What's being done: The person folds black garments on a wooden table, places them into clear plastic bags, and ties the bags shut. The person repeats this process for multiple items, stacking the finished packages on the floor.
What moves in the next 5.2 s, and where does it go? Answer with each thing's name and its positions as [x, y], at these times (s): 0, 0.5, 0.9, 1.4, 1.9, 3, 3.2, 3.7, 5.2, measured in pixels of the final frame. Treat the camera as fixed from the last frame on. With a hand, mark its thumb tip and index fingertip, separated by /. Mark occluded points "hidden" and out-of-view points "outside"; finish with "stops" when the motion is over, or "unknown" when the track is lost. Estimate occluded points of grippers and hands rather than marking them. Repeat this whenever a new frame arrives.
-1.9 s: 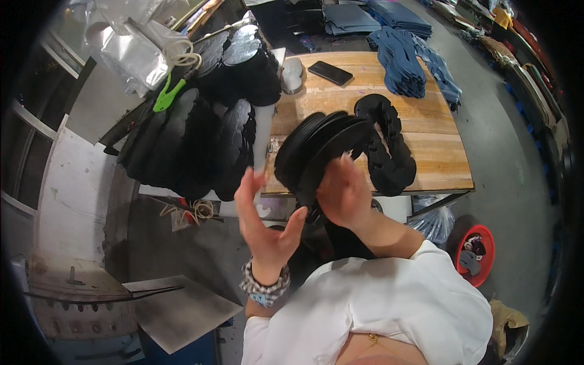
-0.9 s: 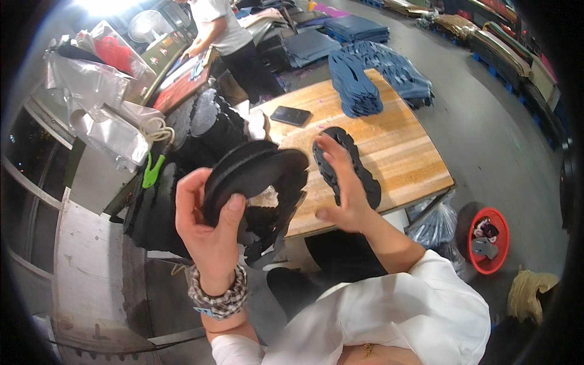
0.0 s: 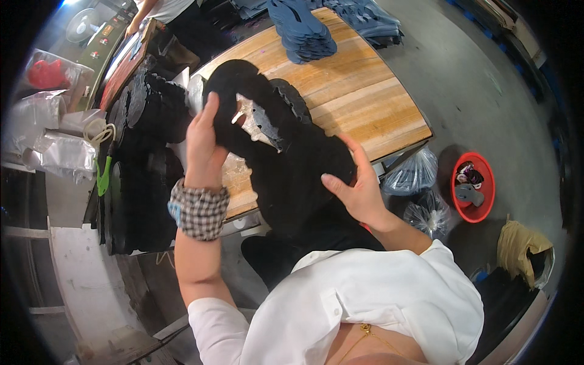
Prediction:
stack of black sole cutouts: [274, 151] [286, 138] [286, 138] [289, 133] [291, 133] [294, 131] stops
left hand: [214, 95]/[226, 93] [232, 94]/[217, 87] [259, 176]/[257, 166] [269, 153]/[265, 142] [295, 167]/[272, 151] [261, 118]/[244, 105] [263, 107]/[252, 97] [271, 241]/[267, 225] [157, 177]/[155, 182]
right hand: [324, 177]/[338, 136] [339, 166]/[342, 144] [329, 147]/[328, 121] [326, 129]/[320, 117] [327, 119]/[321, 106] [297, 75]/[294, 74] [288, 82]/[290, 74] [398, 138]/[392, 134] [292, 237]/[289, 233]

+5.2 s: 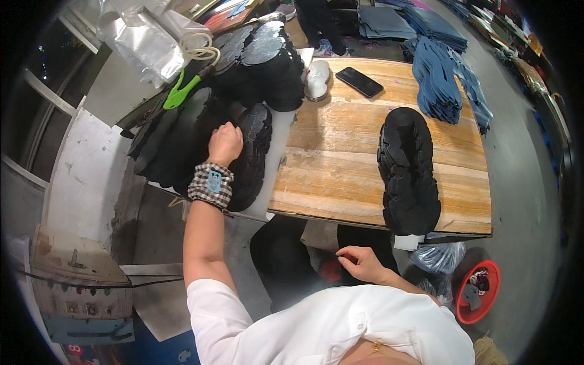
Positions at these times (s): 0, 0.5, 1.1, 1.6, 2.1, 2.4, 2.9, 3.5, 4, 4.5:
stack of black sole cutouts: [250, 153] [247, 153] [249, 145] [307, 147] [323, 155] [315, 174] [299, 200] [311, 223] [299, 261] [296, 274]
left hand: [238, 128]/[231, 132] [242, 135]/[229, 140] [255, 141]/[243, 129] [316, 172]/[308, 149] [319, 174]/[305, 151] [303, 188]/[307, 171] [276, 203]/[301, 198] [292, 215]/[302, 202] [271, 237]/[301, 242] [275, 266]/[291, 253]
right hand: [341, 260]/[339, 255] [335, 258]/[331, 256] [317, 214]/[315, 208] [325, 157]/[334, 127] [339, 172]/[350, 144] [329, 185]/[336, 168] [317, 204]/[317, 207] [327, 196]/[330, 201] [310, 224]/[315, 210] [304, 241]/[301, 226]

